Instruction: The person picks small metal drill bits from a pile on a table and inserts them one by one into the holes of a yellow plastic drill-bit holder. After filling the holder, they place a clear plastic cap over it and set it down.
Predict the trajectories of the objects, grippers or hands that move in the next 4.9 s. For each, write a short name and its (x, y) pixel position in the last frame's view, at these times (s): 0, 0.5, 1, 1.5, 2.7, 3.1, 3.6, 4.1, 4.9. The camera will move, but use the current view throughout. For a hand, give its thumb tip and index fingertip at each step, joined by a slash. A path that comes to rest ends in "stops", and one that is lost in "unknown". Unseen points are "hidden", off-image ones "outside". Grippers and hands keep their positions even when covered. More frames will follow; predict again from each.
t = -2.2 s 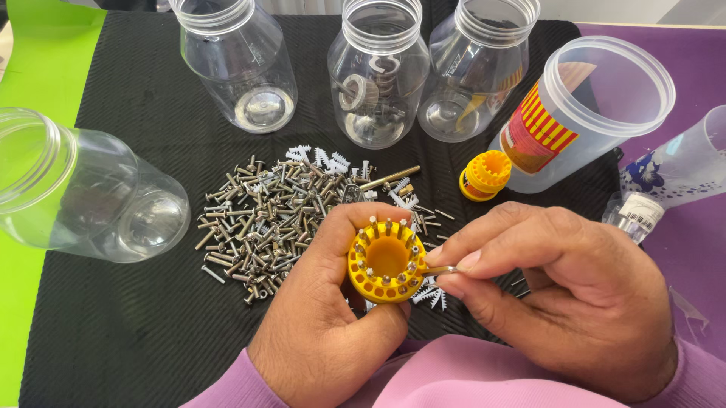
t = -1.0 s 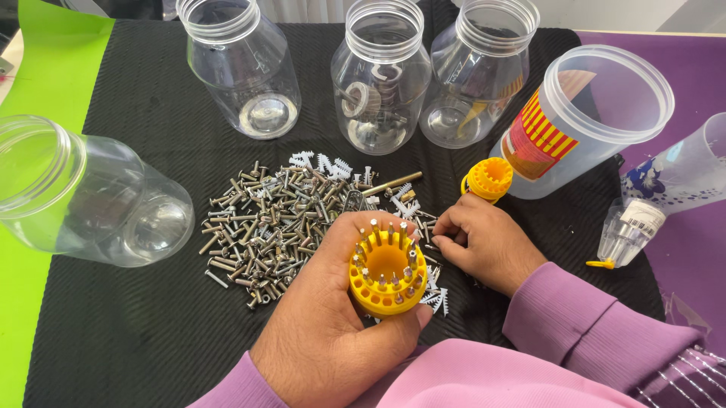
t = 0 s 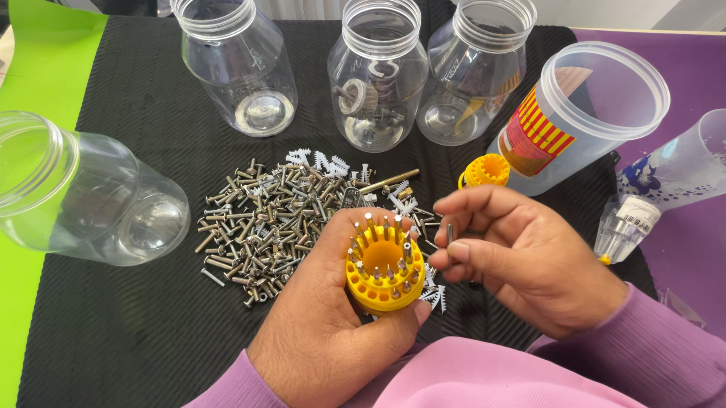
small metal drill bit: (450, 241) (439, 253) (442, 261) (428, 255) hidden hidden hidden hidden hidden
small metal drill bit: hidden hidden hidden hidden hidden hidden hidden (464, 242) (432, 266)
left hand: (424, 314)/(404, 230) (424, 314)/(405, 231) (427, 320)/(410, 236) (431, 330)/(414, 245) (402, 304)/(385, 223) (406, 308)/(394, 228) (404, 308)/(391, 228) (408, 308)/(395, 228) (411, 311)/(400, 231)
right hand: (463, 248)/(444, 213) (465, 271)/(425, 234) (475, 244)/(455, 240) (451, 280)/(446, 256) (447, 256)/(450, 247) (445, 258)/(453, 248) (454, 254)/(442, 230) (487, 258)/(490, 229) (459, 284)/(463, 263)

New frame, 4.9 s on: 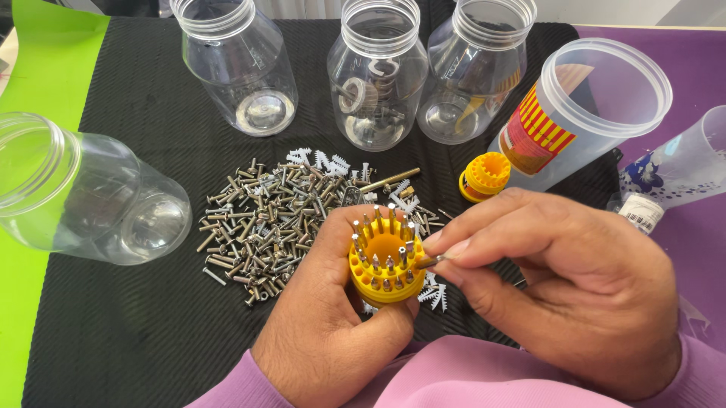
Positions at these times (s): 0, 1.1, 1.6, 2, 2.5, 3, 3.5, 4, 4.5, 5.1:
yellow plastic drill-bit holder: (387, 261) (373, 258) (376, 257) (373, 253) (376, 255) (380, 258) (379, 261) stops
small metal drill bit: hidden (429, 252) (441, 239) (453, 227) (432, 247) (428, 253) (407, 251) hidden hidden hidden
left hand: (411, 307)/(400, 227) (396, 304)/(389, 230) (400, 301)/(391, 228) (391, 298)/(387, 209) (393, 301)/(391, 214) (395, 302)/(395, 221) (392, 308)/(397, 226) (404, 308)/(391, 228) (411, 300)/(382, 224) (417, 304)/(388, 228)
right hand: (459, 278)/(462, 257) (442, 263)/(442, 252) (433, 263)/(436, 252) (444, 240)/(438, 225) (442, 267)/(430, 233) (444, 272)/(447, 239) (430, 278)/(420, 249) (464, 236)/(452, 205) (439, 247)/(432, 215) (442, 248)/(445, 238)

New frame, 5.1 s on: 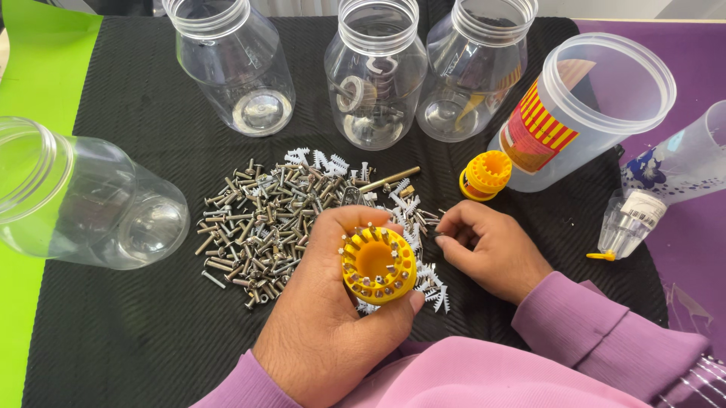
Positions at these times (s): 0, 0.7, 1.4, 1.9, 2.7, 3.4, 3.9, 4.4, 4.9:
yellow plastic drill-bit holder: (378, 264) (373, 254) (377, 257) (378, 257) (394, 266) (401, 270) (403, 274) (395, 267) (375, 259)
small metal drill bit: hidden (472, 319) (472, 319) (469, 298) (462, 255) (452, 263) (431, 271) hidden hidden
left hand: (417, 303)/(387, 227) (403, 291)/(380, 219) (405, 297)/(384, 224) (407, 298)/(386, 224) (422, 313)/(400, 229) (426, 319)/(409, 242) (429, 321)/(412, 242) (417, 315)/(402, 239) (386, 308)/(385, 226)
right hand: (441, 245)/(445, 235) (477, 233)/(472, 224) (484, 329)/(477, 312) (480, 321)/(455, 297) (482, 278)/(475, 243) (481, 272)/(481, 251) (457, 296)/(448, 267) (454, 248)/(448, 226) (442, 230)/(439, 209)

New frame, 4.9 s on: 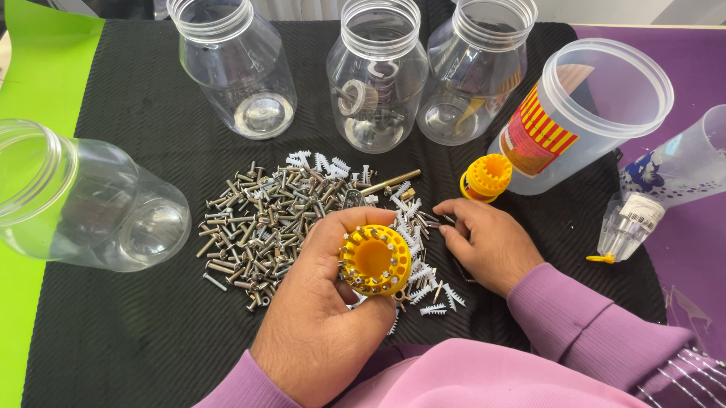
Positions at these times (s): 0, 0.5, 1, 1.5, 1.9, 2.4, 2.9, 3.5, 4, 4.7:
yellow plastic drill-bit holder: (375, 261) (377, 263) (382, 265) (383, 267) (387, 275) (386, 274) (388, 277) (383, 272) (385, 272) (388, 276)
small metal drill bit: hidden (436, 239) (442, 244) (446, 241) (459, 251) (433, 292) (412, 281) hidden hidden hidden
small metal drill bit: hidden hidden hidden hidden hidden hidden hidden hidden (445, 258) (437, 275)
left hand: (386, 309)/(386, 229) (393, 309)/(392, 227) (397, 310)/(398, 227) (399, 312)/(405, 231) (432, 316)/(402, 234) (428, 310)/(401, 237) (431, 311)/(404, 246) (424, 308)/(396, 239) (426, 309)/(399, 242) (430, 315)/(402, 243)
right hand: (442, 233)/(439, 213) (447, 252)/(456, 244) (443, 257)/(447, 245) (455, 250)/(444, 233) (478, 267)/(476, 238) (465, 313)/(461, 299) (449, 311)/(426, 274) (448, 239)/(447, 216) (450, 264)/(454, 253) (459, 288)/(453, 268)

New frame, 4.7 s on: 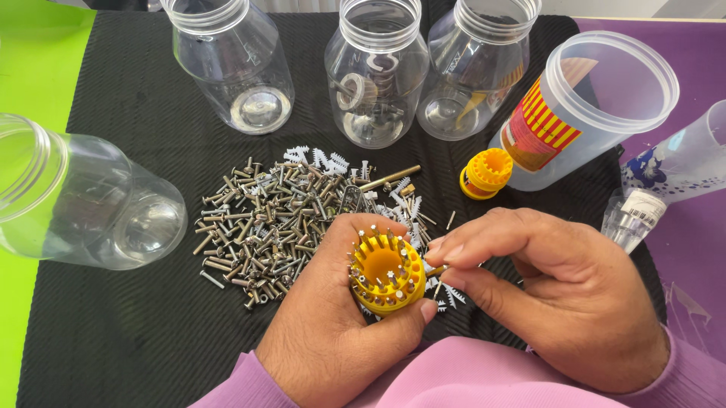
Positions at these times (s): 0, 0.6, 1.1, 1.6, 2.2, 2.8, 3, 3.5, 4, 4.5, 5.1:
yellow plastic drill-bit holder: (387, 273) (394, 279) (395, 278) (376, 271) (369, 288) (356, 308) (351, 304) (388, 280) (413, 199) (425, 220) (441, 222)
small metal drill bit: hidden hidden hidden hidden hidden hidden (433, 244) (455, 242) (544, 186) (517, 235) (483, 249)
left hand: (430, 312)/(401, 239) (437, 318)/(408, 245) (434, 318)/(407, 246) (416, 309)/(388, 239) (412, 329)/(384, 250) (394, 354)/(373, 282) (392, 347)/(373, 273) (418, 331)/(400, 235) (473, 273)/(418, 164) (494, 286)/(433, 170) (494, 289)/(438, 175)
right hand: (459, 284)/(453, 264) (459, 297)/(462, 282) (466, 290)/(452, 250) (436, 239)/(426, 214) (433, 254)/(437, 246) (444, 250)/(438, 234) (443, 253)/(439, 239) (467, 261)/(457, 236) (560, 211)/(609, 142) (542, 267)/(609, 205) (501, 282)/(521, 247)

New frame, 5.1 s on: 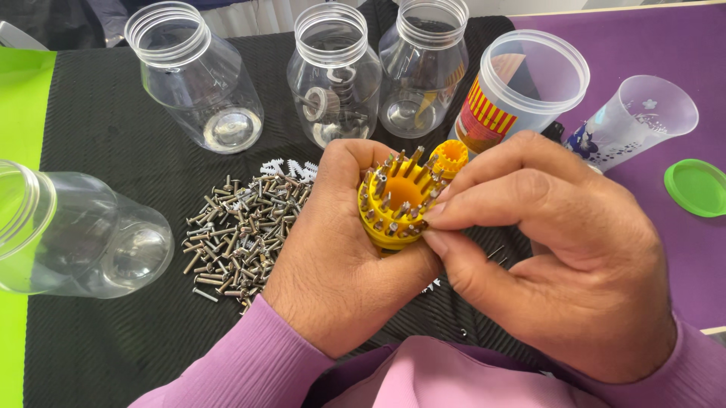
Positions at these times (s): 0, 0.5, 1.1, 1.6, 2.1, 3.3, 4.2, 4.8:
yellow plastic drill-bit holder: (399, 203) (314, 222) (338, 236) (354, 228) (361, 232) (333, 224) (348, 235) (359, 234)
small metal drill bit: (417, 208) (417, 208) (421, 212) (426, 216) (405, 243) hidden hidden hidden
small metal drill bit: hidden hidden hidden hidden hidden hidden (440, 236) (399, 243)
left hand: (444, 248)/(393, 168) (358, 244)/(298, 194) (383, 266)/(331, 203) (390, 268)/(355, 194) (395, 272)/(365, 198) (359, 259)/(344, 190) (372, 271)/(359, 203) (386, 276)/(366, 201)
right hand: (444, 238)/(451, 209) (436, 226)/(432, 211) (426, 224)/(429, 212) (447, 230)/(437, 210) (426, 259)/(430, 234) (451, 223)/(452, 210) (447, 248)/(442, 231) (418, 267)/(418, 235)

